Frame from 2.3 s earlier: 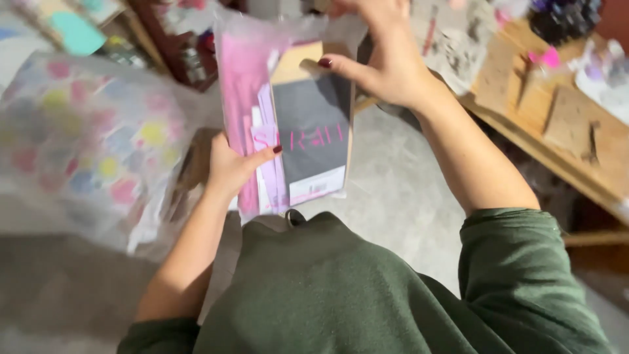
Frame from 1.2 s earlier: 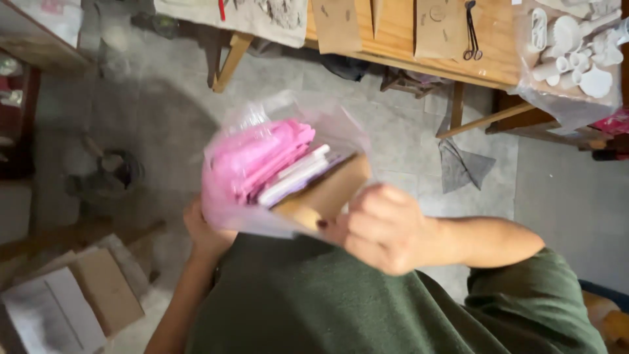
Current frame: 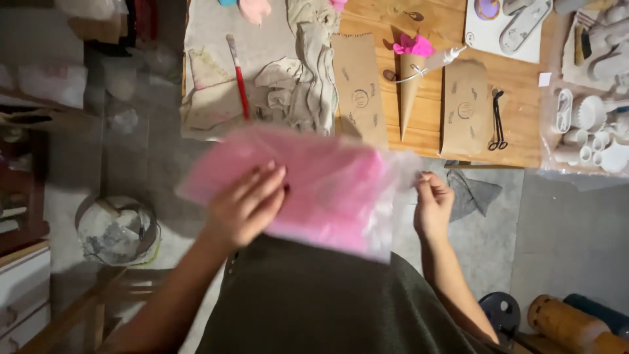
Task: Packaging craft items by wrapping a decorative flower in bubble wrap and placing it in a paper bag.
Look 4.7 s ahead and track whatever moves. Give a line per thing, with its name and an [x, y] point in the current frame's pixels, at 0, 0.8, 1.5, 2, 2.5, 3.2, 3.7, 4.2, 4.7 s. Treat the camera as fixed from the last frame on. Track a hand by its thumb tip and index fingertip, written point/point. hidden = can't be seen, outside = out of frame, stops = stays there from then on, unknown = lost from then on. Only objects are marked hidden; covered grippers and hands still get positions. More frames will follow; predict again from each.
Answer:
clear plastic pouch of pink tissue paper: [300, 190] [263, 99] stops
left hand: [282, 197]/[279, 192] [255, 204]/[252, 176] outside outside outside outside outside outside outside
right hand: [422, 179]/[416, 181] [301, 158]/[305, 169] outside outside outside unknown

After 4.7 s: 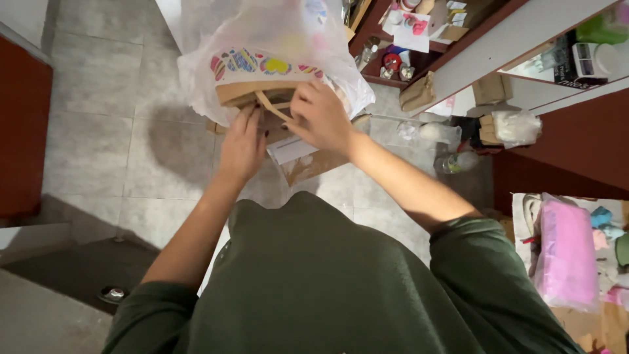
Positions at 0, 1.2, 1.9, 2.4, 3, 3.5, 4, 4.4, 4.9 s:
large white plastic bag: [270, 49] [280, 81] [275, 72] [280, 75] [287, 34] [265, 56] [339, 81] hidden hidden
heart-patterned gift bag: [265, 67] [278, 45] [276, 23] [279, 26] [277, 28] [267, 42] [332, 70] hidden hidden
stamped kraft paper bag with handles: hidden hidden hidden [264, 52] [290, 132] [419, 182] [540, 220] [472, 285] [571, 312]
left hand: [262, 136]/[257, 107] [210, 57]/[215, 50] unknown
right hand: [290, 126]/[304, 119] [349, 61]/[342, 45] [326, 49]/[335, 38] [297, 69]/[287, 57] [312, 183]/[311, 175] [590, 149]/[567, 154] outside outside outside

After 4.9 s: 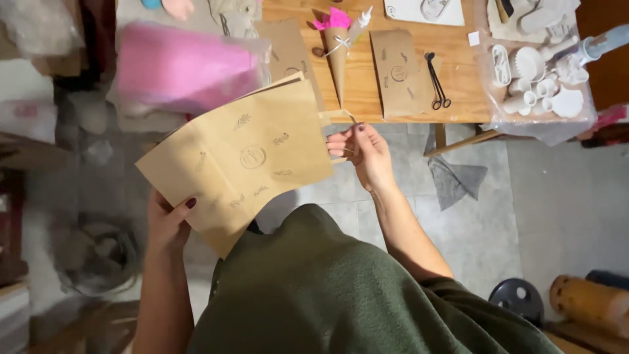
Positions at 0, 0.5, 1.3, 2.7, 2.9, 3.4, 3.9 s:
stamped kraft paper bag with handles: [241, 162] [209, 107] [241, 86] [258, 103] [260, 109] [216, 88] [152, 74]
left hand: [192, 200]/[179, 167] [145, 137]/[154, 108] [129, 74]/[132, 17] [150, 24]/outside [151, 37]/outside [78, 10]/[78, 5] [11, 11]/[23, 0]
right hand: [363, 128]/[350, 133] [326, 102]/[301, 108] [319, 101]/[300, 108] [317, 125]/[300, 124] [314, 121]/[298, 118] [251, 48]/[235, 43] [276, 101]/[265, 94]

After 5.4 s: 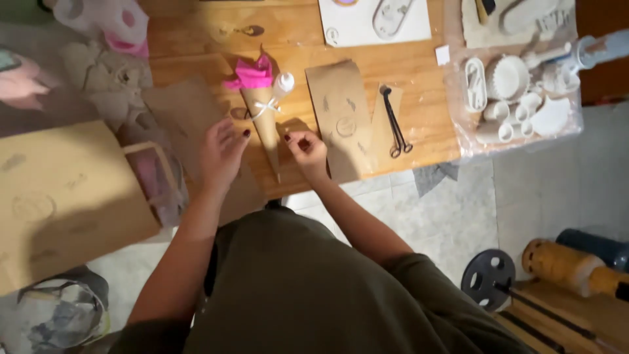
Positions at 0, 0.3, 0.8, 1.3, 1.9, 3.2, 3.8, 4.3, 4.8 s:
small white glue bottle: [282, 86] [282, 86] [282, 86] [282, 86] [282, 86] [286, 84] [297, 63] stops
left hand: [246, 133]/[226, 118] [267, 111]/[247, 96] [266, 108]/[248, 96] [266, 107]/[248, 98] [265, 108]/[248, 99] [247, 124]/[231, 107] [246, 122]/[238, 105] [255, 117]/[245, 103] [262, 112]/[250, 102]
right hand: [289, 138]/[290, 133] [287, 137]/[287, 131] [285, 139]/[285, 134] [284, 139]/[285, 134] [285, 140]/[284, 135] [287, 94]/[294, 70] [298, 75]/[312, 53] [276, 140]/[284, 121] [263, 144]/[276, 119]

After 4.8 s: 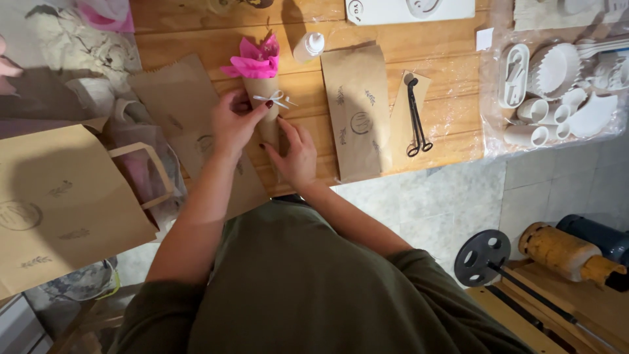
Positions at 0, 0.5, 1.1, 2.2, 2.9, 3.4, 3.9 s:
pink flower bouquet in kraft cone: [261, 94] [260, 93] [258, 93] [306, 39] [283, 140] [273, 153] [268, 158]
left hand: [266, 105]/[253, 91] [264, 100]/[254, 91] [272, 106]/[251, 91] [293, 213]/[129, 151] outside outside outside
right hand: [266, 144]/[281, 118] [265, 144]/[281, 118] [266, 144]/[279, 117] [287, 154]/[301, 107] [278, 193]/[289, 134] [263, 186]/[276, 139] [268, 190]/[281, 141]

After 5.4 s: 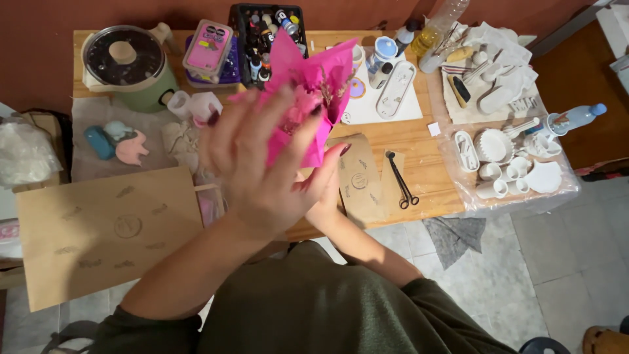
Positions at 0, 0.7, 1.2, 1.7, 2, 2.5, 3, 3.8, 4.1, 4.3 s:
pink flower bouquet in kraft cone: [307, 103] [297, 106] [286, 103] [290, 121] [282, 165] [302, 143] [302, 140] [292, 136] [290, 134] [288, 131]
left hand: [338, 147]/[313, 118] [318, 144]/[318, 146] [311, 143]/[308, 134] [267, 128]/[262, 102] [265, 83]/[273, 84] [229, 97]/[252, 79] [215, 117]/[241, 86] [286, 183]/[283, 172] [280, 180]/[281, 166] [270, 179]/[274, 162]
right hand: [297, 157]/[292, 123] [287, 174]/[313, 142] [277, 174]/[309, 143] [307, 184]/[298, 156] [302, 188]/[293, 165] [294, 162]/[290, 133] [303, 152]/[285, 141] [299, 160]/[294, 121] [304, 179]/[293, 120] [311, 185]/[287, 122]

